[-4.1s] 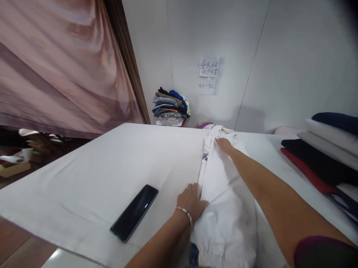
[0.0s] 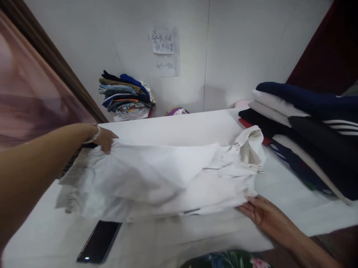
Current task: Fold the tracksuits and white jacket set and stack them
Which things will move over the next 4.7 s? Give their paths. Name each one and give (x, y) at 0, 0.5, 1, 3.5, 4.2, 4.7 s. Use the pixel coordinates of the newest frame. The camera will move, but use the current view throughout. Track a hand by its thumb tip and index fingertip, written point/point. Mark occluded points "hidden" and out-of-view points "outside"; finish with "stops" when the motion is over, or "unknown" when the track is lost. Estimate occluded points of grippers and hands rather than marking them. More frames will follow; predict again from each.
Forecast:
white hooded jacket with denim hem: (162, 179) (177, 174) (173, 170) (173, 171) (165, 177) (165, 176)
right hand: (249, 198)/(249, 190) (260, 179)/(261, 172) unknown

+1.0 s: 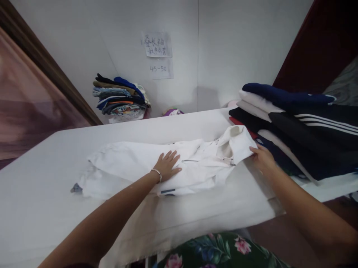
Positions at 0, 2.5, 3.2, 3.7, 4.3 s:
white hooded jacket with denim hem: (168, 166) (168, 166) (159, 170) (160, 170) (165, 166)
left hand: (180, 168)/(179, 156) (193, 171)/(192, 160) (194, 171)/(191, 158) (194, 171)/(189, 156) (197, 157)/(198, 151)

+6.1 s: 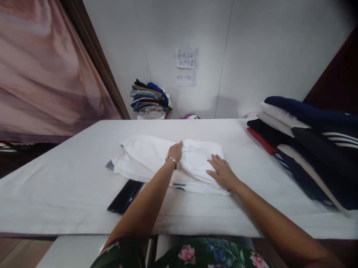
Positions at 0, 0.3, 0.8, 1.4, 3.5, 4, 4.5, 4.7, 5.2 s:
white hooded jacket with denim hem: (171, 164) (170, 162) (173, 162) (173, 160) (236, 173) (219, 172) (216, 170) stops
left hand: (180, 143)/(182, 151) (179, 149)/(177, 154) (196, 151)/(191, 142) (191, 147)/(185, 144) (238, 197)/(239, 182) (239, 160)/(231, 151) (228, 156)/(224, 156) (239, 158)/(236, 149) (243, 171)/(238, 159)
right hand: (208, 169)/(208, 159) (204, 173)/(204, 165) (204, 174)/(204, 165) (203, 174)/(203, 165) (275, 167)/(278, 158) (253, 157)/(251, 149) (246, 166)/(247, 158) (245, 166)/(246, 157) (285, 174)/(281, 164)

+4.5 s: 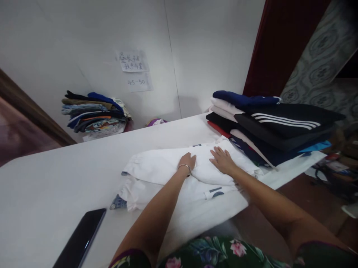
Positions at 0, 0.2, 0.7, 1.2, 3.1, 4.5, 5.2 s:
white hooded jacket with denim hem: (187, 173) (187, 173) (186, 174) (182, 175) (182, 173) (179, 173) (190, 170)
left hand: (194, 156)/(192, 157) (202, 155)/(199, 147) (209, 165)/(204, 155) (209, 173)/(218, 169) (189, 158)/(188, 159) (209, 164)/(205, 153) (210, 172)/(205, 160)
right hand: (211, 159)/(211, 151) (211, 160)/(211, 151) (237, 157)/(234, 149) (248, 173)/(242, 167) (221, 139)/(222, 142) (213, 163)/(214, 153) (236, 157)/(238, 154)

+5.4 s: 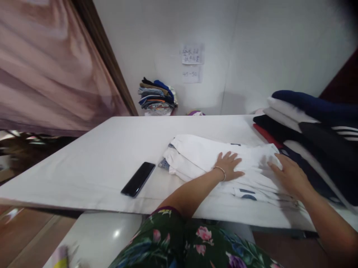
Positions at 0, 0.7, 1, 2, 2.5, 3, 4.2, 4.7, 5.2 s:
white hooded jacket with denim hem: (224, 165) (225, 167) (222, 165) (234, 160) (248, 168) (248, 171) (249, 164) (251, 168) (239, 163)
right hand: (270, 163)/(272, 154) (234, 167)/(233, 157) (233, 164)/(233, 154) (219, 171)/(218, 159) unknown

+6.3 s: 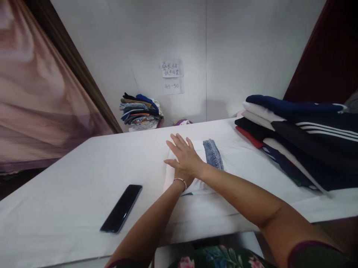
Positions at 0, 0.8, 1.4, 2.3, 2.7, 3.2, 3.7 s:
right hand: (164, 161)/(166, 142) (223, 169)/(225, 167) (230, 168)/(232, 173) (222, 155)/(223, 149) (224, 157)/(224, 159) (223, 166)/(222, 164) (228, 169)/(226, 169)

